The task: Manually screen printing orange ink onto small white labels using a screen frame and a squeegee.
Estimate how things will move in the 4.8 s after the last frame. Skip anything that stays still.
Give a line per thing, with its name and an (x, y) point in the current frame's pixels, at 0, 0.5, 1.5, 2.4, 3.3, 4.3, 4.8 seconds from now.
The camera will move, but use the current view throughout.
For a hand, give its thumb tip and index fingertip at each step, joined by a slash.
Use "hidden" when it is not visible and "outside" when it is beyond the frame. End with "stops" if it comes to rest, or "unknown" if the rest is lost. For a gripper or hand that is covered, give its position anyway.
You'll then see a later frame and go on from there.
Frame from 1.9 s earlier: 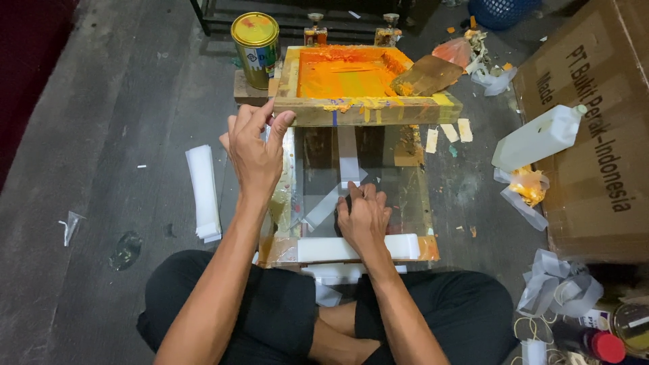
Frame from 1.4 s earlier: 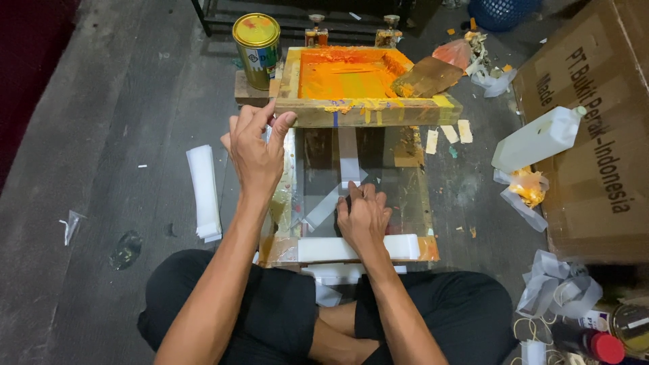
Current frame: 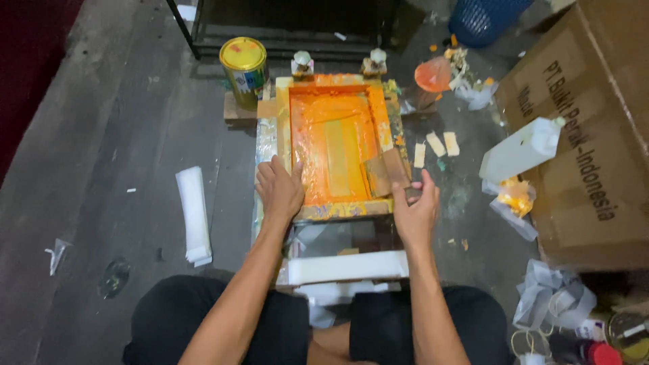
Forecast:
brown wooden squeegee: (386, 172) (341, 120) (336, 183) (331, 174) (331, 122) (337, 119) (331, 165)
left hand: (300, 161)/(278, 159) (292, 137)/(281, 136) stops
right hand: (395, 188)/(422, 172) (351, 135)/(344, 122) (356, 201)/(338, 192) (347, 188)/(336, 179) (342, 135)/(332, 126) (350, 131)/(335, 121) (349, 180)/(334, 171)

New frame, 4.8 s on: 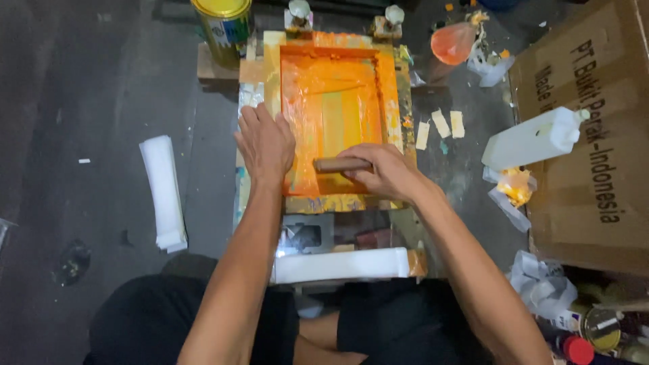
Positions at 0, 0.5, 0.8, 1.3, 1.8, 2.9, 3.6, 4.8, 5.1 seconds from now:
brown wooden squeegee: (342, 166) (349, 187) (339, 94) (341, 184) (346, 167) (345, 188) (339, 135) (338, 136) (344, 186)
right hand: (356, 175)/(337, 162) (367, 196)/(347, 185) (350, 100)/(334, 87) (353, 189)/(336, 180) (364, 177)/(340, 166) (362, 197)/(341, 191) (348, 145)/(337, 132) (348, 144)/(334, 131) (360, 192)/(340, 182)

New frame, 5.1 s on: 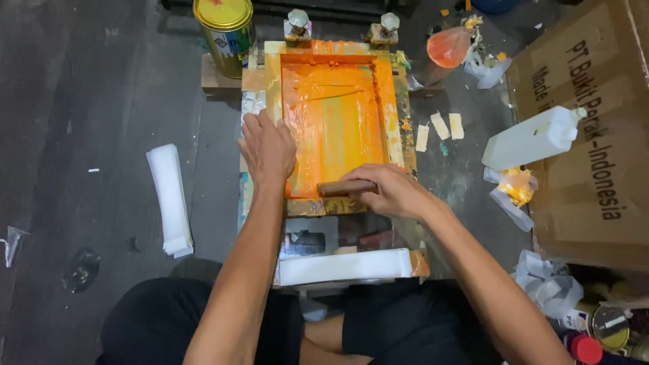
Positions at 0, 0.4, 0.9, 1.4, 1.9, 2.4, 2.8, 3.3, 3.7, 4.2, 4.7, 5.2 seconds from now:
wooden screen frame with orange ink: (333, 126) (333, 126) (333, 126) (333, 126) (333, 126) (333, 126) (333, 126) (333, 126) (333, 126) (333, 126) (333, 126) (343, 144)
brown wooden squeegee: (347, 189) (347, 169) (341, 131) (346, 191) (343, 101) (349, 191) (351, 187) (343, 121) (348, 194) (395, 146) (398, 173) (408, 162)
left hand: (279, 120)/(268, 114) (282, 124)/(270, 121) (281, 122)/(268, 119) (276, 121)/(266, 115) (283, 122)/(271, 117) (277, 120)/(268, 113) (280, 120)/(271, 115) (281, 126)/(273, 122) (280, 125)/(269, 118) (277, 122)/(266, 116) (285, 134)/(267, 124) (303, 240)/(276, 193)
right hand: (363, 194)/(343, 184) (358, 181)/(342, 171) (348, 140)/(338, 130) (360, 198)/(340, 188) (349, 110)/(338, 98) (364, 197)/(343, 187) (366, 196)/(342, 188) (354, 129)/(338, 119) (366, 200)/(344, 190) (389, 158)/(397, 161) (392, 183)/(428, 166) (422, 237)/(438, 220)

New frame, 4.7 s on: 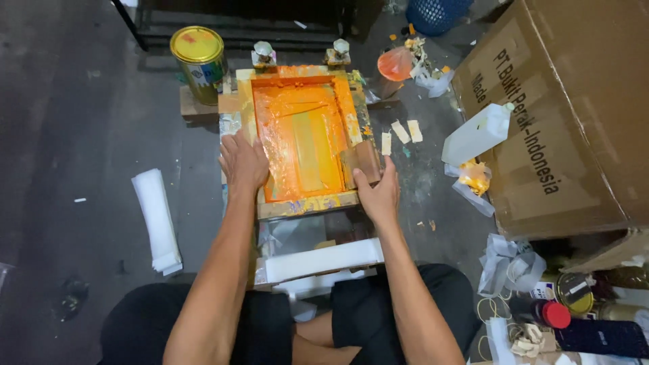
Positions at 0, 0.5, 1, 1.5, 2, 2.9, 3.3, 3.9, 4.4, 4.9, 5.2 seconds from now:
wooden screen frame with orange ink: (301, 138) (307, 139) (313, 107) (313, 85) (313, 87) (308, 135) (303, 123) stops
brown wooden squeegee: (360, 164) (360, 149) stops
translucent white label strip: hidden hidden (317, 173) (313, 164) (308, 184) (349, 238) (219, 221) (162, 195) (171, 199) hidden hidden
left hand: (259, 139)/(243, 133) (281, 227)/(254, 187) (268, 153)/(238, 129) (262, 115)/(234, 97) (262, 119)/(234, 102) (277, 219)/(255, 192) (200, 185)/(240, 228) (179, 190)/(173, 197) (166, 200)/(170, 207) (183, 161)/(188, 164) (326, 244)/(327, 228)
right hand: (355, 171)/(385, 156) (383, 211)/(395, 196) (339, 231)/(334, 223) (326, 229)/(321, 211) (325, 224)/(325, 226) (399, 226)/(393, 223) (260, 219)/(257, 214) (183, 212)/(187, 200) (199, 213)/(195, 208) (248, 199)/(243, 190) (383, 221)/(385, 210)

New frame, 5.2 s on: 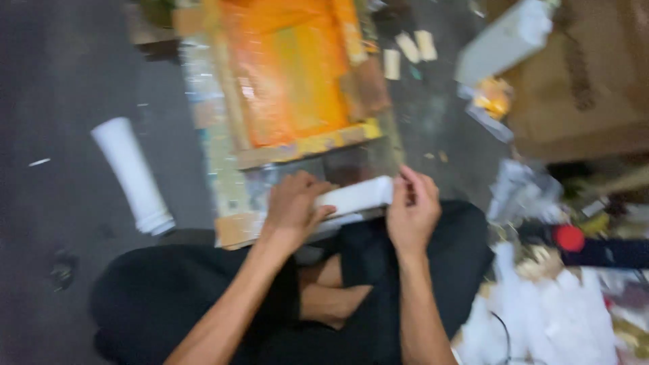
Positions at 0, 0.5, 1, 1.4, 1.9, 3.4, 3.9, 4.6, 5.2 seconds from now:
wooden screen frame with orange ink: (291, 63) (291, 63) (291, 63) (291, 63) (292, 62) outside outside (301, 45) (307, 67)
translucent white label strip: (347, 198) (366, 198) (351, 176) (341, 191) (350, 191) (313, 122) (315, 117) (317, 138) hidden
left hand: (331, 210)/(332, 191) (339, 205)/(335, 200) (279, 162)/(282, 159) (277, 170)/(280, 165) (250, 171)/(235, 146) (216, 70)/(186, 41) (216, 71)/(187, 43) (250, 140)/(225, 124) (273, 169)/(238, 140)
right hand: (397, 182)/(399, 169) (392, 183)/(397, 171) (409, 177)/(413, 164) (395, 194)/(407, 170) (403, 201)/(397, 193) (324, 169)/(319, 150) (323, 166)/(318, 145) (350, 177)/(342, 168) (372, 162)/(368, 151)

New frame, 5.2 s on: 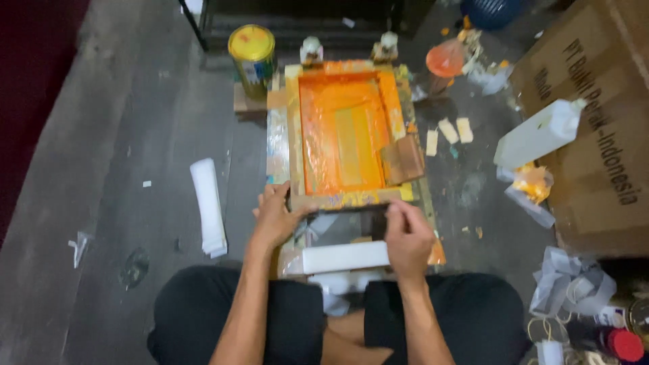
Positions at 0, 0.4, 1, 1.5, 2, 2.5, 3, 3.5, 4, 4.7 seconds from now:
brown wooden squeegee: (402, 160) (403, 176) (346, 111) (342, 156) (346, 165) (341, 128) (348, 151) (357, 168) (351, 158) (340, 136)
left hand: (314, 209)/(290, 184) (307, 134)/(290, 143) (297, 124)/(288, 121) (323, 161)/(325, 152) (325, 172)/(327, 168) (318, 134)/(322, 131) (326, 160)/(327, 156) (331, 181)/(331, 172) (329, 168)/(326, 157) (319, 142)/(321, 138)
right hand: (393, 209)/(391, 200) (397, 183)/(417, 181) (353, 115)/(347, 105) (354, 163)/(346, 150) (357, 169)/(352, 160) (355, 133)/(352, 124) (362, 159)/(363, 146) (371, 179)/(376, 168) (362, 167)/(369, 159) (355, 140)/(357, 137)

